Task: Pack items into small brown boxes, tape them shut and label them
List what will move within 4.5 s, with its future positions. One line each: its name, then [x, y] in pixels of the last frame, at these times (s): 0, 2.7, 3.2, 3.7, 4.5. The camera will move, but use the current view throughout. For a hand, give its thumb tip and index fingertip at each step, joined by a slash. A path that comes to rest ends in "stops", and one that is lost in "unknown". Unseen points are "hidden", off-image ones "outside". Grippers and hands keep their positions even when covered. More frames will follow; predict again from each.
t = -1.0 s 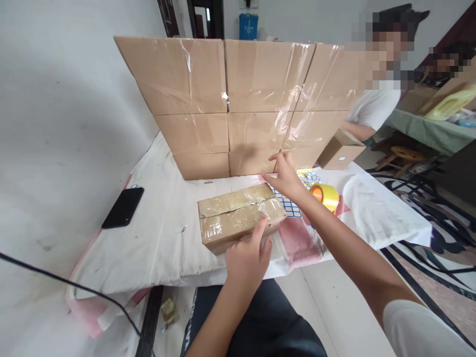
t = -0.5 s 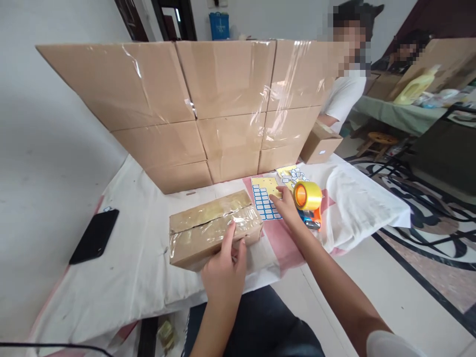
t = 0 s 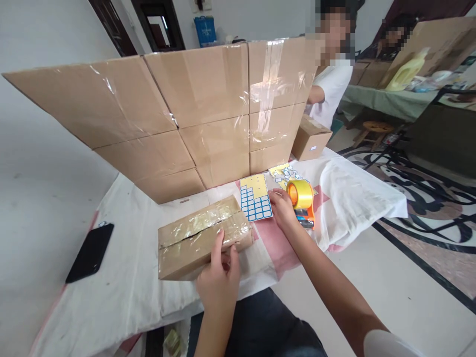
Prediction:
yellow sheet of blue-edged labels: [256, 197] outside [370, 336] [306, 266] [256, 212]
small white label sticker: hidden hidden hidden [247, 318] [235, 290]
right hand: [268, 191]/[272, 190] outside [316, 332]/[314, 302] unknown

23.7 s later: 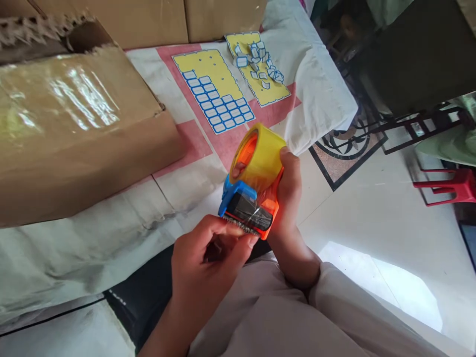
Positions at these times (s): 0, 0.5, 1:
tape dispenser with yellow roll: [255, 177] [247, 179] [244, 176]
left hand: [248, 232]/[243, 241] [224, 224]/[235, 244] [215, 215]/[229, 239]

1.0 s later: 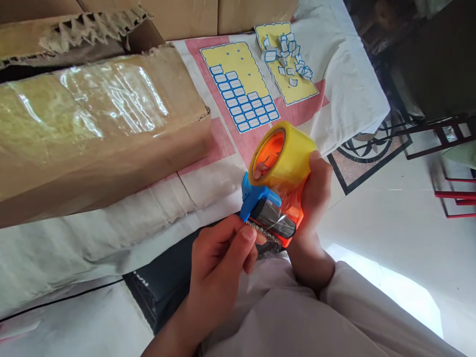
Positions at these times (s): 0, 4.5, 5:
tape dispenser with yellow roll: [277, 183] [371, 83] hidden
right hand: [315, 143]/[292, 155] [419, 42]/[376, 59] unknown

